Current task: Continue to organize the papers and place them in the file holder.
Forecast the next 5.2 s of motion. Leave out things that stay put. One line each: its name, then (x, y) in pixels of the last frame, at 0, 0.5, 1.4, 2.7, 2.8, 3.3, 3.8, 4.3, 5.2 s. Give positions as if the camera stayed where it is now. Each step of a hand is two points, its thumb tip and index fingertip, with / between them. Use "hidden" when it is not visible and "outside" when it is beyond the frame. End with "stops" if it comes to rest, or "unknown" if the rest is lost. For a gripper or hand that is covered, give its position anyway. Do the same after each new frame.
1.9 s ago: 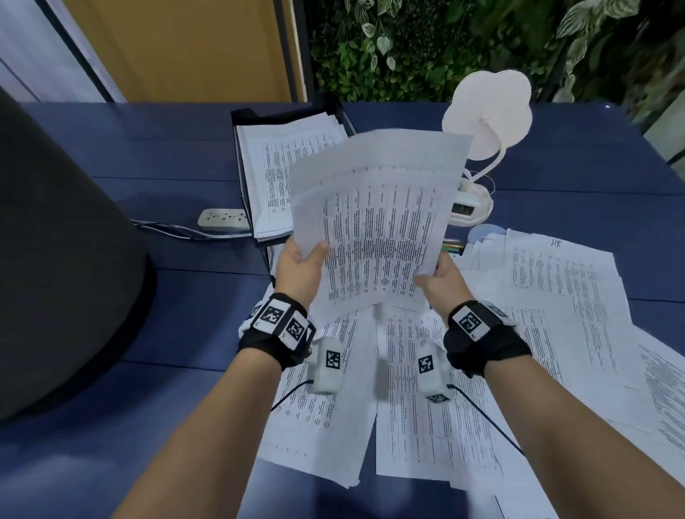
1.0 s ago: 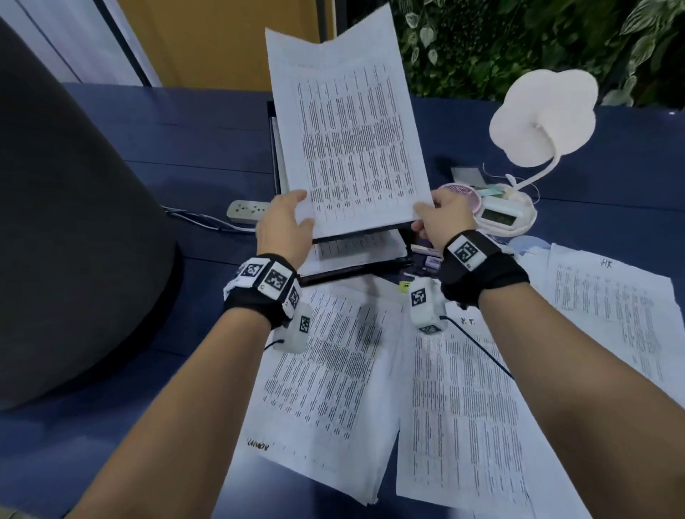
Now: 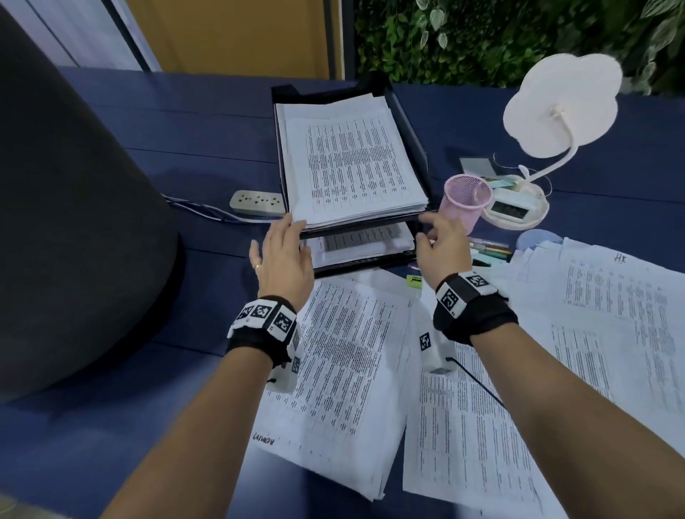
paper stack marked ADMIN: (336, 375) (336, 375) (348, 376) (394, 263) (394, 262) (396, 266) (360, 189) (353, 125) (357, 170)
left hand: (301, 247)/(301, 222) (312, 327)/(277, 312) (319, 318)/(314, 316) (339, 246)/(316, 224) (340, 254)/(320, 229) (348, 290)/(343, 281) (327, 240)/(318, 226) (304, 194)/(308, 164) (331, 251)/(321, 214)
right hand: (421, 233)/(418, 217) (431, 324)/(433, 307) (424, 342)/(434, 313) (445, 266)/(452, 228) (448, 274)/(450, 236) (437, 315)/(440, 298) (433, 267)/(424, 262) (427, 196)/(417, 187) (432, 241)/(437, 238)

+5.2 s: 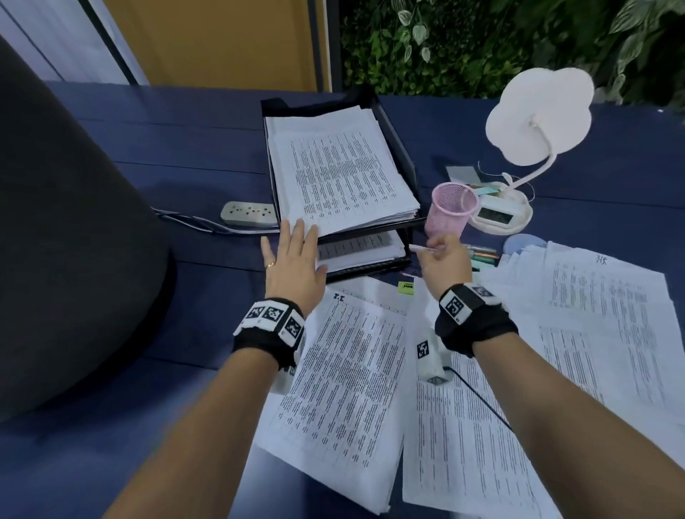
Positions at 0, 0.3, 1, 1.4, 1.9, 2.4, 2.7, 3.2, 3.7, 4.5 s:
paper stack marked I.T. in the corner: (342, 385) (342, 385) (342, 385) (375, 410) (408, 345) (418, 237) (390, 268) (339, 227) (363, 228) (347, 303)
left hand: (323, 260)/(313, 224) (333, 303)/(328, 263) (351, 356)/(301, 326) (345, 342)/(311, 324) (368, 277)/(348, 274) (329, 225)/(318, 202) (326, 255)/(305, 236) (291, 243)/(274, 223) (302, 247)/(297, 231) (291, 238)/(296, 235)
right hand: (422, 247)/(426, 244) (435, 309)/(436, 302) (431, 356)/(449, 330) (430, 356)/(449, 330) (419, 343)/(444, 322) (432, 236)/(442, 209) (420, 262)/(426, 241) (426, 279)/(431, 277) (434, 267)/(436, 247) (412, 265)/(414, 247)

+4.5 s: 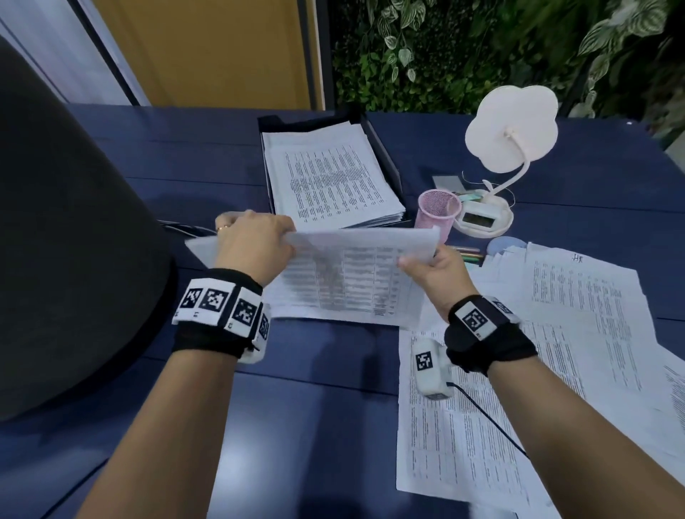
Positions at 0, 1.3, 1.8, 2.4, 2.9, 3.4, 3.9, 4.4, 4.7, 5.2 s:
paper stack marked I.T. in the corner: (332, 274) (362, 179) (333, 166) (330, 178) (331, 177) (330, 175) (329, 173) (336, 172) stops
left hand: (287, 238)/(292, 235) (300, 215)/(266, 207) (299, 221)/(288, 207) (317, 227)/(308, 222) (330, 233)/(324, 225) (335, 231)/(330, 221) (329, 223)/(325, 225) (358, 259)/(351, 234) (403, 316)/(391, 284) (433, 347)/(391, 333)
right hand: (398, 261)/(399, 244) (416, 237)/(416, 227) (401, 224)/(398, 213) (393, 210)/(393, 197) (401, 206)/(399, 192) (380, 216)/(392, 207) (383, 215)/(392, 206) (433, 268)/(429, 259) (489, 321)/(485, 312) (535, 359)/(526, 346)

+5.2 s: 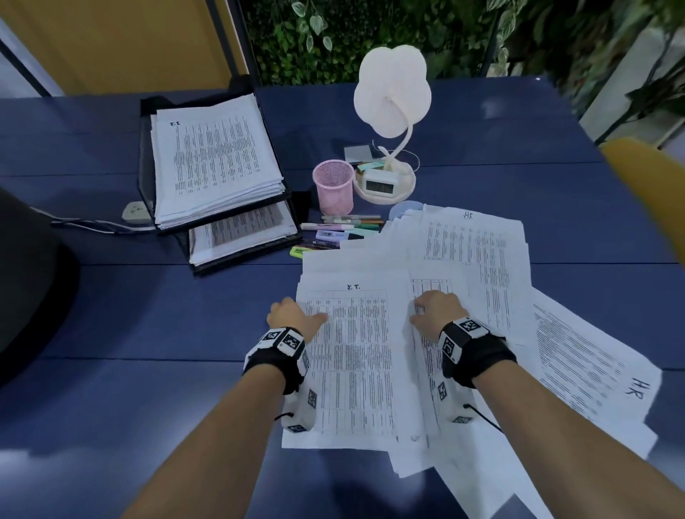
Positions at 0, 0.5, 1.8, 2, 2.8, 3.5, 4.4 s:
paper stack marked I.T. at top center: (353, 353) (353, 353) (364, 358) (362, 350) (224, 230) (233, 234) (233, 247)
left hand: (324, 314)/(289, 305) (332, 325)/(294, 304) (321, 321)/(324, 317) (315, 313)/(319, 304) (161, 230)/(140, 219) (190, 254)/(182, 244) (162, 247)/(83, 240)
right hand: (417, 314)/(415, 303) (413, 313)/(409, 309) (414, 321)/(414, 307) (400, 316)/(414, 291) (273, 230)/(273, 210) (284, 253)/(276, 228) (291, 227)/(290, 222)

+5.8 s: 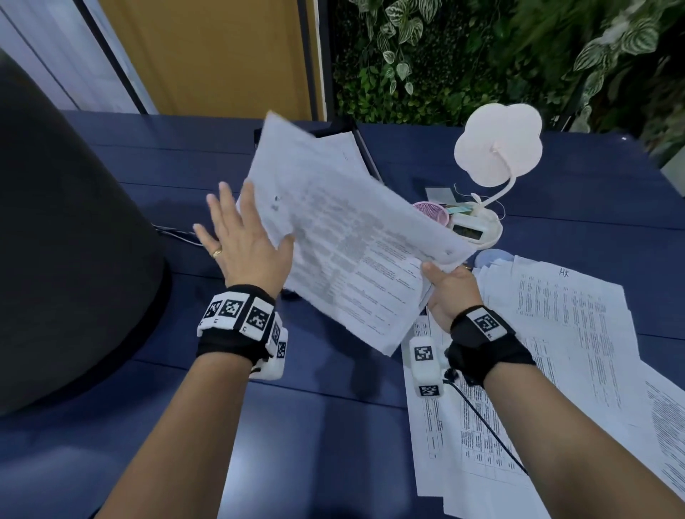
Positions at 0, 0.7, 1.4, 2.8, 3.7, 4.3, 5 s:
paper stack marked I.T. at top center: (348, 238) (324, 193) (319, 187) stops
loose bunch of printed sheets marked HR: (554, 340) (554, 340) (554, 340) (554, 340) (479, 370) (458, 378) (438, 374)
left hand: (289, 234)/(245, 181) (296, 243)/(281, 227) (311, 222)/(302, 216) (440, 348)/(421, 324) (446, 353)/(431, 333) (442, 356)/(432, 349) (420, 358)/(410, 348)
right hand: (423, 264)/(419, 256) (389, 244)/(388, 235) (375, 218)/(379, 210) (545, 363)/(544, 355) (562, 350)/(593, 357) (539, 346)/(558, 336) (507, 345)/(517, 338)

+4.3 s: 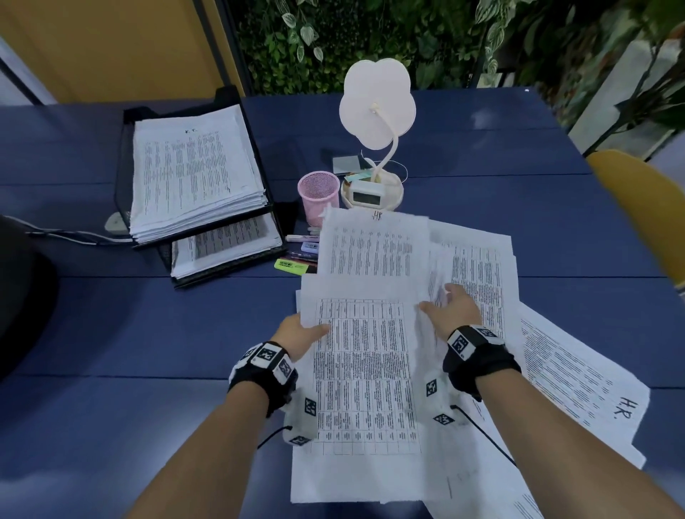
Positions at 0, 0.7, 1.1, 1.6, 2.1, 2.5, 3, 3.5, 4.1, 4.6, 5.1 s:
loose bunch of printed sheets marked HR: (369, 342) (342, 342) (290, 268) (226, 212) (236, 221) (234, 232) (173, 195) (196, 273) (186, 283) (192, 265) (221, 237)
left hand: (329, 324)/(324, 319) (304, 329)/(300, 320) (251, 269)/(245, 262) (187, 229)/(160, 218) (183, 231)/(173, 221) (187, 244)/(184, 231) (155, 241)/(165, 247) (165, 241)/(151, 204) (161, 258)/(155, 261) (154, 234)/(118, 184) (164, 262)/(128, 249)
right hand: (422, 301)/(443, 289) (388, 304)/(404, 296) (340, 262)/(341, 250) (275, 219)/(287, 195) (291, 227)/(303, 189) (285, 241)/(292, 231) (290, 232)/(288, 215) (281, 245)/(276, 234) (260, 238)/(257, 226) (265, 238)/(264, 238) (300, 269)/(294, 273)

